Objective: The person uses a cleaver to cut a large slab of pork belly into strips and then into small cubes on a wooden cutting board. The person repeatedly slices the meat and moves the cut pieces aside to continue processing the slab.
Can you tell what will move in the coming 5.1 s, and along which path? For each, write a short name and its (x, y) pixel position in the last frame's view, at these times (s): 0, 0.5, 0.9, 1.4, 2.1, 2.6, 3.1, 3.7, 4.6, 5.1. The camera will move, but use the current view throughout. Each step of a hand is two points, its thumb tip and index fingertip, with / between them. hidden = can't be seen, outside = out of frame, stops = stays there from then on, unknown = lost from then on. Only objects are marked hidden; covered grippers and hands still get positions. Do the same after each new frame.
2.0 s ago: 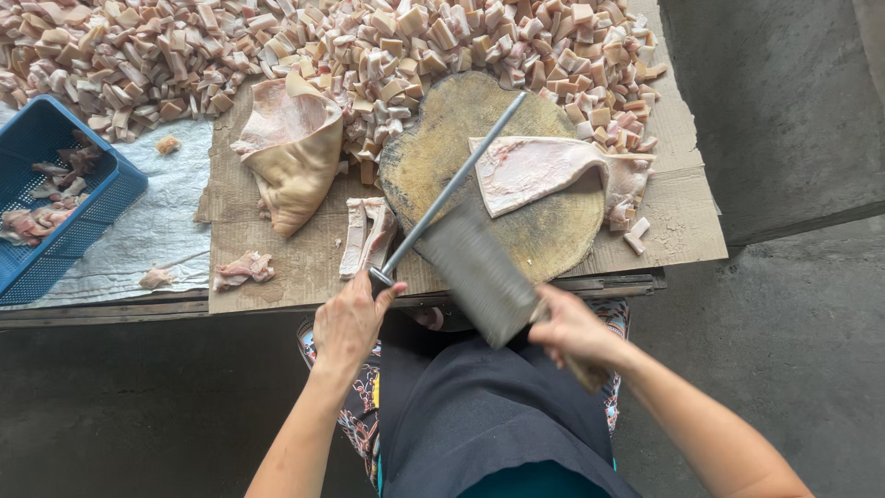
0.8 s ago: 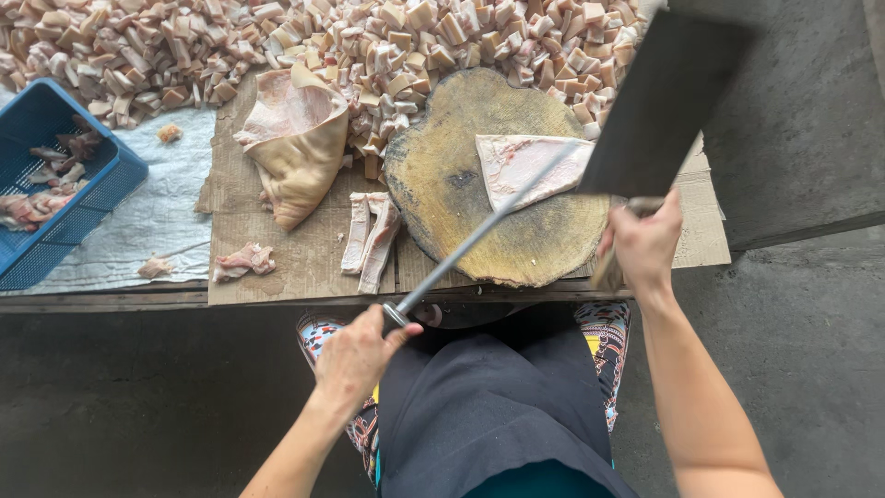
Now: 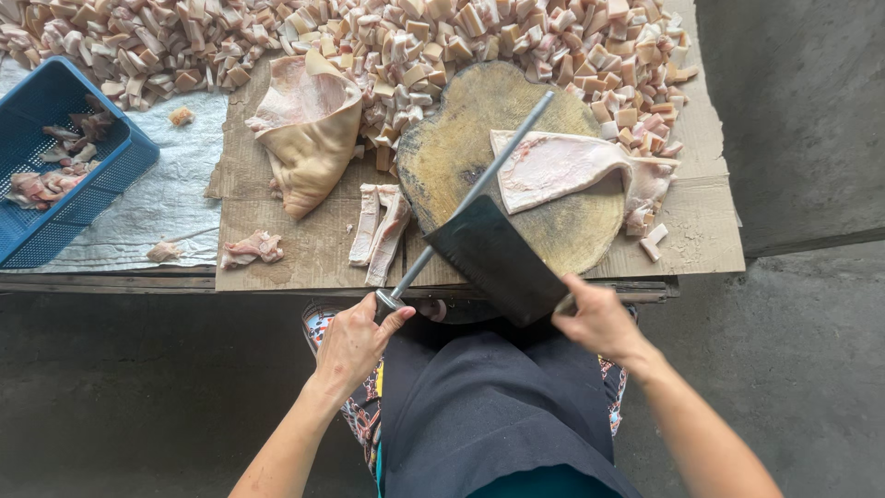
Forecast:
steel cleaver: (501, 264) (519, 266) (504, 247) (576, 232) (583, 245) (568, 242) (585, 200) (464, 174) (460, 160) (469, 132)
honing steel with black handle: (463, 205) (464, 207) (439, 228) (270, 197) (281, 183) stops
long flat slab of pork belly: (574, 165) (574, 165) (574, 165) (574, 165) (601, 143) (537, 157) (537, 167) (529, 164) (533, 175) (538, 172)
left hand: (412, 313)/(381, 319) (415, 309)/(387, 314) (408, 311)/(392, 321) (293, 255)/(284, 267) (531, 164)/(504, 157) (439, 176)/(418, 163) (461, 201)/(445, 179) (442, 213)/(426, 183) (451, 189)/(435, 167) (437, 188)/(436, 175)
right hand: (554, 314)/(546, 280) (568, 310)/(569, 286) (538, 300)/(543, 277) (586, 294)/(605, 267) (569, 320)/(593, 289) (585, 302)/(599, 269) (605, 255)/(617, 234) (483, 233)/(497, 212) (483, 225)/(501, 216) (495, 207)/(509, 199)

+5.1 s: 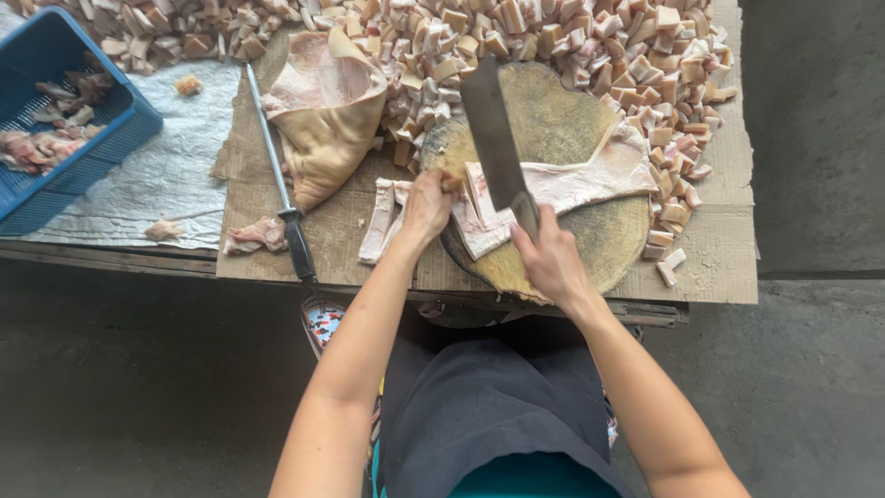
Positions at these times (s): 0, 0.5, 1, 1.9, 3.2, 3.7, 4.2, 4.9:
steel cleaver: (495, 141) (485, 207) (520, 126) (500, 132) (584, 175) (533, 196) (484, 211) (514, 158)
long flat slab of pork belly: (560, 185) (573, 184) (573, 184) (573, 184) (562, 193) (573, 206) (574, 223) (574, 223)
pork belly strip: (454, 188) (465, 232) (391, 222) hidden hidden hidden hidden hidden
left hand: (449, 190)/(449, 175) (449, 224)/(461, 205) (373, 198)/(373, 167) (474, 191)/(474, 181) (506, 198)/(479, 190) (468, 221)/(445, 207) (443, 203)/(425, 179) (401, 221)/(402, 211)
right hand: (515, 228)/(529, 217) (509, 280)/(527, 265) (544, 234)/(556, 223) (512, 194)/(524, 185) (584, 246)/(605, 239) (548, 276)/(562, 271) (502, 284)/(520, 265) (537, 249)/(548, 240)

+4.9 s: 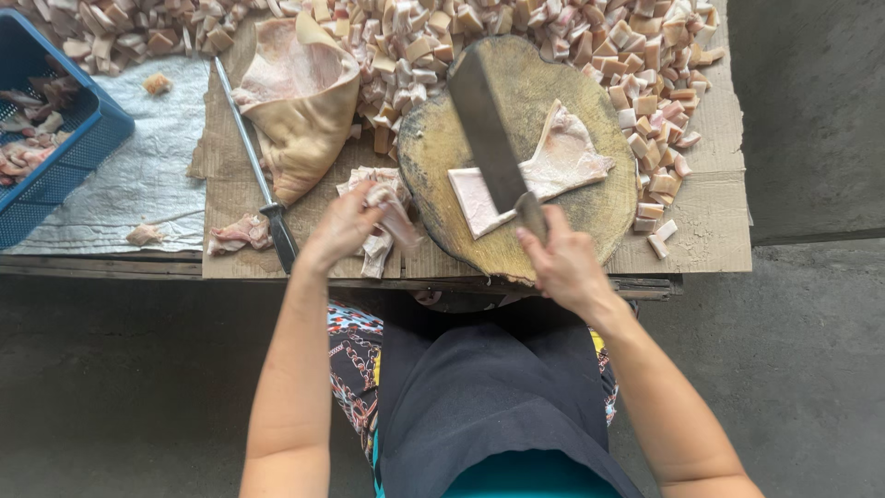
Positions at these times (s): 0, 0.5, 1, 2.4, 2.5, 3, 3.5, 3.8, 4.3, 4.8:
steel cleaver: (489, 138) (490, 170) (479, 144) (461, 197) (462, 194) (484, 146) (489, 175) (490, 174) (615, 99) (510, 168)
pork belly strip: (396, 219) (367, 195) hidden hidden hidden hidden hidden hidden hidden hidden
pork belly strip: hidden hidden (431, 226) (366, 209) stops
short pork belly strip: hidden hidden hidden hidden hidden (440, 211) (450, 215) (432, 194) stops
short pork belly strip: hidden hidden hidden hidden hidden hidden hidden (479, 219) (442, 206) (442, 189)
left hand: (383, 212)/(385, 202) (454, 168)/(446, 140) (415, 222)/(423, 211) (432, 206)/(428, 186) (445, 213)/(434, 197) (431, 192)/(428, 174) (461, 191)/(451, 175) (479, 208)/(472, 206) (437, 180)/(426, 159) (493, 198)/(490, 190)
right hand: (519, 229)/(531, 220) (510, 266)/(532, 245) (504, 217)/(516, 212) (486, 274)/(506, 258) (490, 269)/(507, 258) (510, 226)/(523, 219) (508, 256)/(528, 245) (511, 251)/(528, 248) (579, 216)/(587, 206) (532, 242)/(548, 237)

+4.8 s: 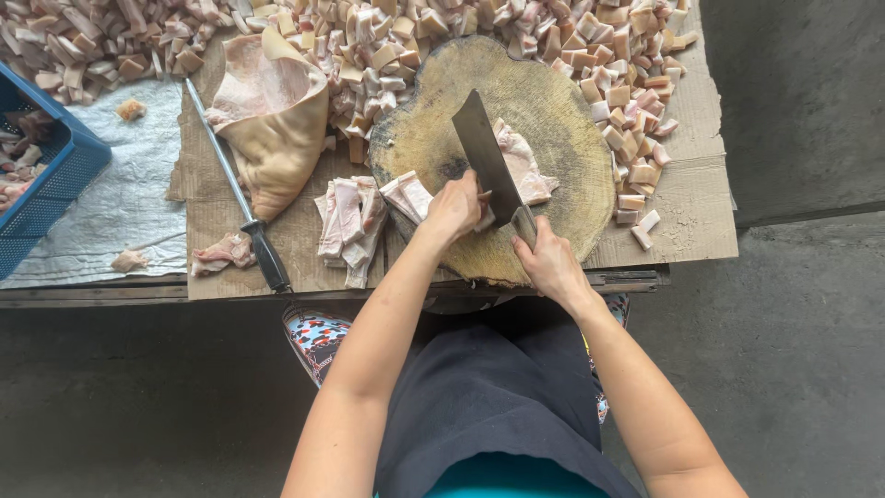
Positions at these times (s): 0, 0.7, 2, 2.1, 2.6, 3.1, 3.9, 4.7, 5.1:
steel cleaver: (488, 162) (602, 176) (495, 144) (513, 133) (515, 147) (502, 79) (514, 174) (609, 196) (610, 196)
long flat slab of pork belly: (521, 169) (551, 189) (521, 177) (521, 177) (521, 177) (520, 176) (505, 220) (517, 163) (512, 171)
short pork belly strip: (483, 212) (444, 192) stops
pork belly strip: hidden hidden hidden hidden hidden (506, 209) hidden (423, 181) (423, 181)
left hand: (475, 193)/(472, 185) (513, 195)/(506, 185) (474, 202)/(462, 209) (469, 199)/(464, 187) (484, 168)/(476, 146) (495, 167)/(490, 162) (475, 222)/(486, 204) (529, 218)/(524, 196) (480, 181)/(487, 174)
right hand: (515, 236)/(532, 230) (592, 248)/(609, 248) (514, 223)/(527, 218) (529, 218)/(545, 203) (524, 225)/(546, 214) (513, 153)/(529, 149) (534, 248)/(552, 244) (591, 271)/(603, 276) (592, 271)/(603, 276)

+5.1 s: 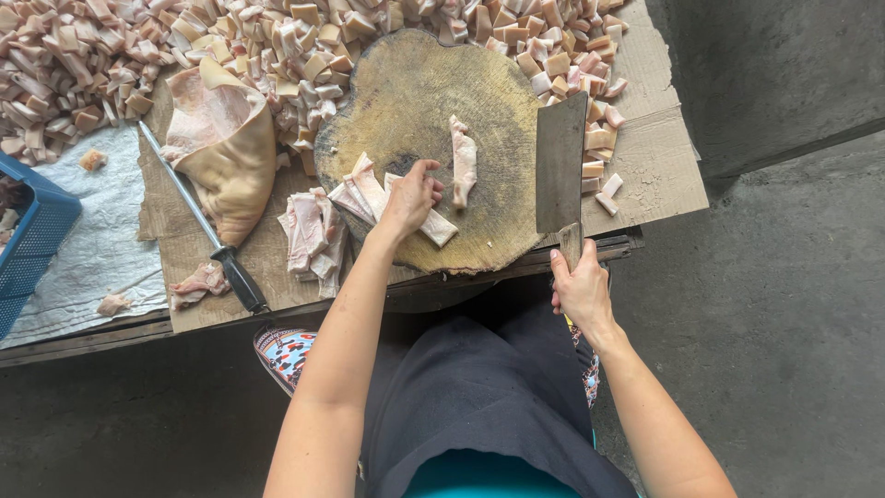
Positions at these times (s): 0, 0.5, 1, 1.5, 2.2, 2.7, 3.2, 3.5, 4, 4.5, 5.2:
steel cleaver: (560, 172) (560, 171) (561, 170) (549, 165) (527, 183) (507, 184) (486, 194) (466, 179) (430, 115) (428, 121) (500, 109)
long flat slab of pork belly: (463, 162) (461, 150) (485, 133) (480, 219) (485, 199) (485, 203) (517, 212) (508, 209) (486, 210) stops
left hand: (432, 177)/(440, 168) (457, 176)/(452, 173) (472, 169)/(481, 167) (423, 228)/(444, 196) (463, 187)/(454, 174) (465, 190)/(468, 180) (453, 192)/(452, 184) (452, 195)/(449, 187) (407, 222)/(408, 215) (182, 297)/(179, 293) (354, 196)/(354, 183)
right hand: (552, 250)/(567, 253) (551, 251)/(567, 252) (551, 252)/(566, 256) (547, 255)/(559, 255) (540, 264)/(552, 259) (532, 274)/(541, 263) (518, 271)/(529, 259) (498, 254)/(516, 240) (454, 186)/(475, 177) (453, 196)/(478, 186) (518, 210)/(535, 205)

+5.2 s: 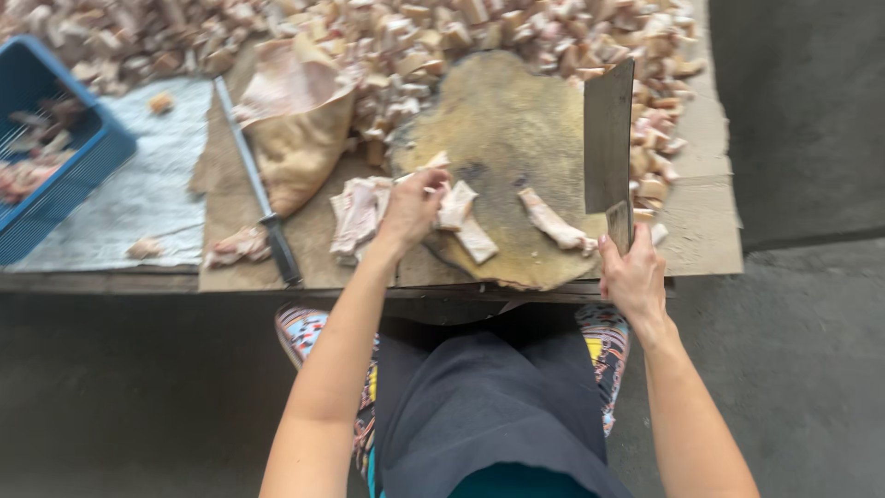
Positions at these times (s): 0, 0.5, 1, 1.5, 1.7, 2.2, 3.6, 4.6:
steel cleaver: (608, 145) (638, 218) (601, 155) (605, 159) (618, 139) (611, 142) (604, 212) (604, 169)
pork belly strip: (452, 189) (452, 189) (452, 189) (452, 189) (452, 189) (452, 189) (498, 175) (543, 234)
left hand: (442, 191)/(444, 179) (518, 212)/(510, 209) (509, 232)/(503, 230) (516, 229)/(509, 226) (516, 232)/(508, 232) (521, 235)/(518, 226) (490, 193)/(488, 188) (523, 235)/(519, 229)
right hand: (602, 241)/(615, 240) (627, 290)/(639, 296) (590, 264)/(611, 258) (608, 250)/(616, 253) (600, 259)/(612, 254) (604, 261)/(617, 258) (610, 289)/(626, 290) (620, 273)/(632, 266)

